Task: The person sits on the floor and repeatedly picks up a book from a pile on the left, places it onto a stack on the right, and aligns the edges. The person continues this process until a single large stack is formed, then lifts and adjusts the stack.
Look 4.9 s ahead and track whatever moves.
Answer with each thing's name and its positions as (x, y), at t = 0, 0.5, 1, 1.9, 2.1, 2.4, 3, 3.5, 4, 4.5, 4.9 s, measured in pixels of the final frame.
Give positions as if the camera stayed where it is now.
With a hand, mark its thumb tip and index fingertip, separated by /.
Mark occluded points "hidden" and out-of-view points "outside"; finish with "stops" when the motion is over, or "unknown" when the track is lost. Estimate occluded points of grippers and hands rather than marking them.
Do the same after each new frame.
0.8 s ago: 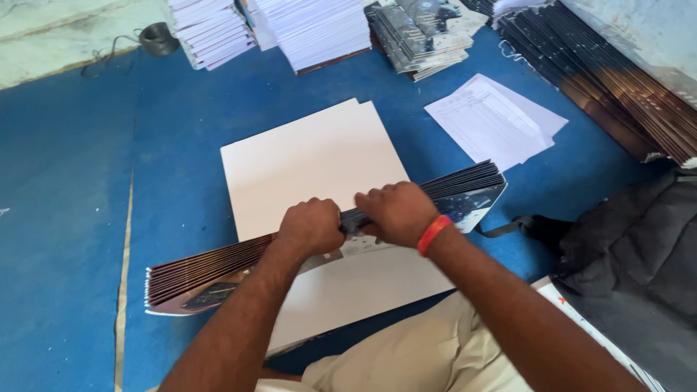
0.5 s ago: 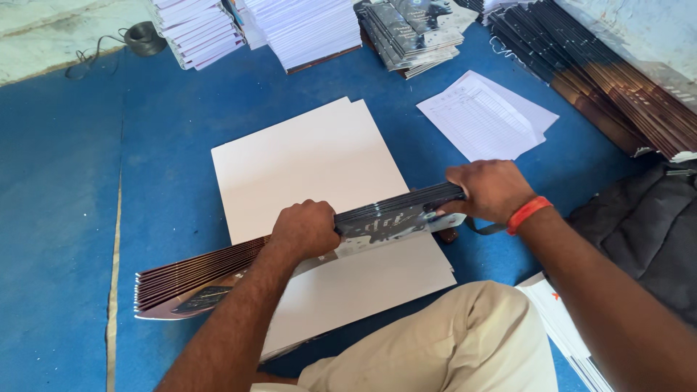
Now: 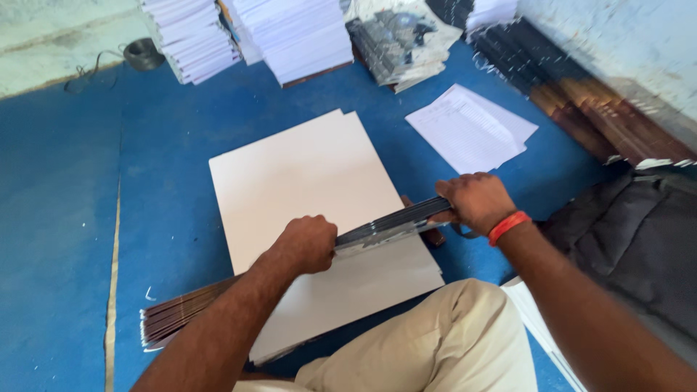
bundle of folded printed book covers: (321, 253) (304, 167) (259, 173) (306, 264) (304, 268) (305, 269) (390, 169) outside (598, 79) stops
left hand: (326, 254)/(321, 249) (280, 167)/(277, 158) (202, 167)/(207, 162) (287, 281)/(292, 275) (285, 288)/(290, 282) (259, 302)/(263, 292) (340, 153)/(324, 141) outside (324, 169)/(325, 171) (307, 208)/(309, 202) (269, 272)/(267, 258)
right hand: (430, 219)/(447, 191) (441, 209)/(487, 157) (450, 224)/(397, 222) (422, 254)/(413, 256) (421, 269)/(412, 256) (417, 277)/(413, 237) (549, 217)/(548, 187) outside outside (591, 148)/(579, 144) (445, 200)/(443, 197)

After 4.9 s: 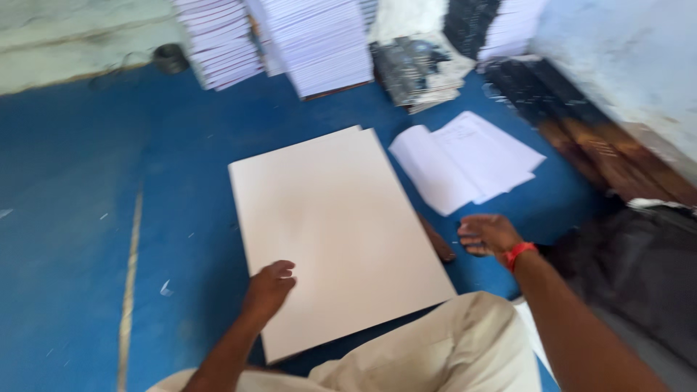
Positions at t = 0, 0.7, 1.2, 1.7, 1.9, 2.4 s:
large white-backed cover sheet: (332, 234) (353, 226) (363, 219) (373, 217) (369, 217) (350, 219)
left hand: (295, 280)/(294, 266) (323, 302)/(313, 272) (323, 292)/(318, 261) (317, 287)/(319, 257) (315, 286)/(323, 256) (312, 282)/(324, 254)
right hand: (471, 226)/(468, 222) (437, 244)/(446, 233) (433, 216)/(450, 199) (431, 195)/(443, 180) (416, 172)/(426, 167) (330, 188)/(327, 177)

